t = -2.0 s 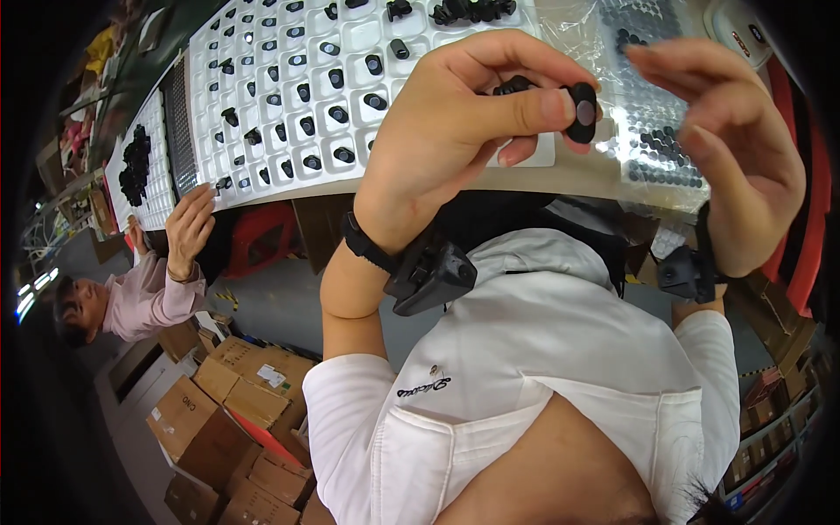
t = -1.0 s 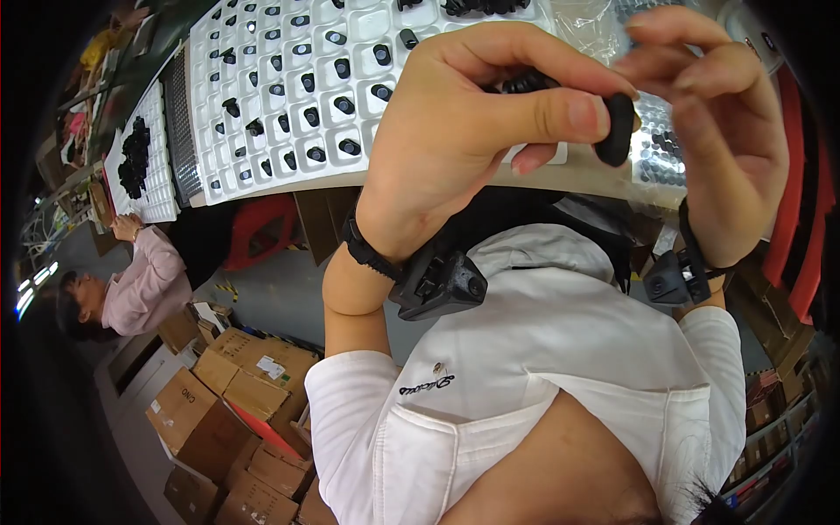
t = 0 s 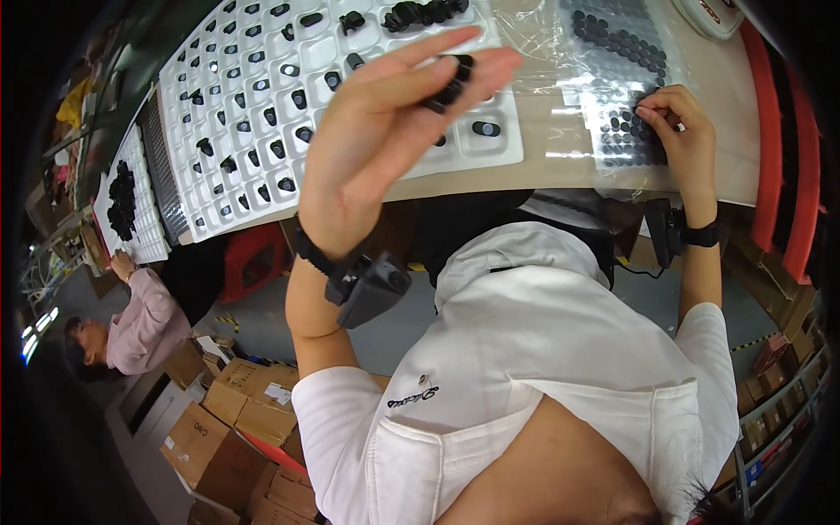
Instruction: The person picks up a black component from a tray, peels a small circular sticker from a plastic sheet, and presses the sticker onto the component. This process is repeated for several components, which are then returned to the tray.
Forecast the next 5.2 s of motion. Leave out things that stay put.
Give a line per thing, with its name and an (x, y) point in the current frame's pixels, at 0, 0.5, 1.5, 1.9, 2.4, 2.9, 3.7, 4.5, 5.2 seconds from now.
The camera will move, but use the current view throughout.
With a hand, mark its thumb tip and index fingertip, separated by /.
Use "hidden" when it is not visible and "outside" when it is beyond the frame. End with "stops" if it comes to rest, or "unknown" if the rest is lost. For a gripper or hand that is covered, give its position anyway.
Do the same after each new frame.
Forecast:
bunch of black oval components: (449, 83) (489, 127) (471, 72) (471, 68) (429, 82) (427, 83) hidden (483, 77) (452, 48)
small round black sticker: hidden hidden hidden (510, 33) (471, 86) hidden hidden hidden hidden
left hand: (443, 25)/(468, 27) (496, 90)/(535, 87) (478, 67)/(504, 51) (465, 54)/(494, 40) (425, 67)/(454, 42) (431, 79)/(459, 48) outside (470, 66)/(507, 60) (440, 26)/(472, 12)
right hand: (646, 110)/(649, 105) (641, 103)/(645, 98) outside (510, 22)/(517, 14) (468, 78)/(485, 64) (461, 69)/(474, 58) (618, 76)/(612, 60) (593, 28)/(592, 26) (490, 4)/outside

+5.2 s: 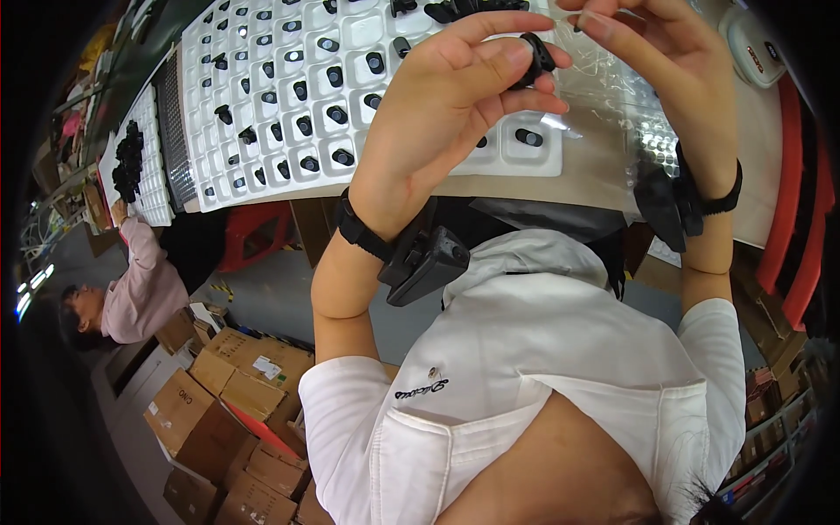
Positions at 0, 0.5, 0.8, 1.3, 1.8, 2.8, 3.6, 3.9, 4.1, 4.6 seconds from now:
bunch of black oval components: (530, 60) (527, 48) (534, 43) (533, 57) (564, 76) outside outside (473, 30) (528, 79) (528, 91)
small round black sticker: (577, 25) hidden hidden hidden (609, 81) hidden hidden hidden hidden hidden
small round black sticker: hidden hidden hidden hidden hidden hidden hidden hidden (638, 66) (563, 94)
left hand: (525, 36)/(556, 27) (534, 52)/(523, 8) (528, 55)/(528, 16) (527, 82)/(529, 38) (550, 87)/(547, 39) outside outside (482, 15)/(485, 14) (521, 73)/(532, 44) (491, 76)/(529, 50)
right hand: (583, 28)/(588, 17) (560, 72)/outside (573, 79)/outside (612, 104)/(635, 55) (606, 116)/(622, 97) (720, 69)/(706, 44) (657, 85)/(663, 85) (657, 78)/(658, 74) (654, 60)/(644, 60) (587, 90)/(577, 80)

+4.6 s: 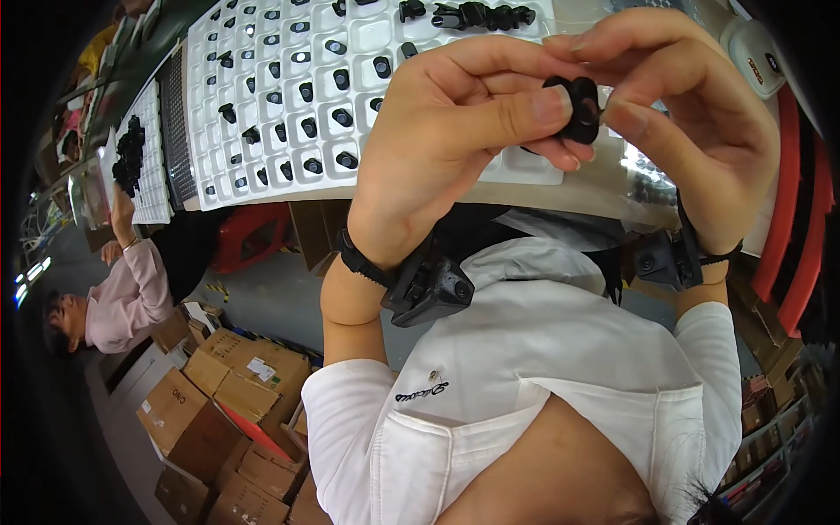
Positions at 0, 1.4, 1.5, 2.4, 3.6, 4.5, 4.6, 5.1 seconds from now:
bunch of black oval components: (574, 108) hidden hidden hidden (533, 119) (527, 97) (486, 70) hidden
left hand: (541, 88)/(573, 63) outside outside outside (505, 128)/(525, 76) (511, 94)/(529, 57) (479, 65)/(497, 41) outside
right hand: (626, 110)/(615, 98) (693, 111)/(683, 96) (691, 119)/(684, 105) (668, 114)/(672, 109) (581, 116)/(585, 110) (693, 65)/(690, 22) (725, 51)/(712, 25) (681, 66)/(678, 56)

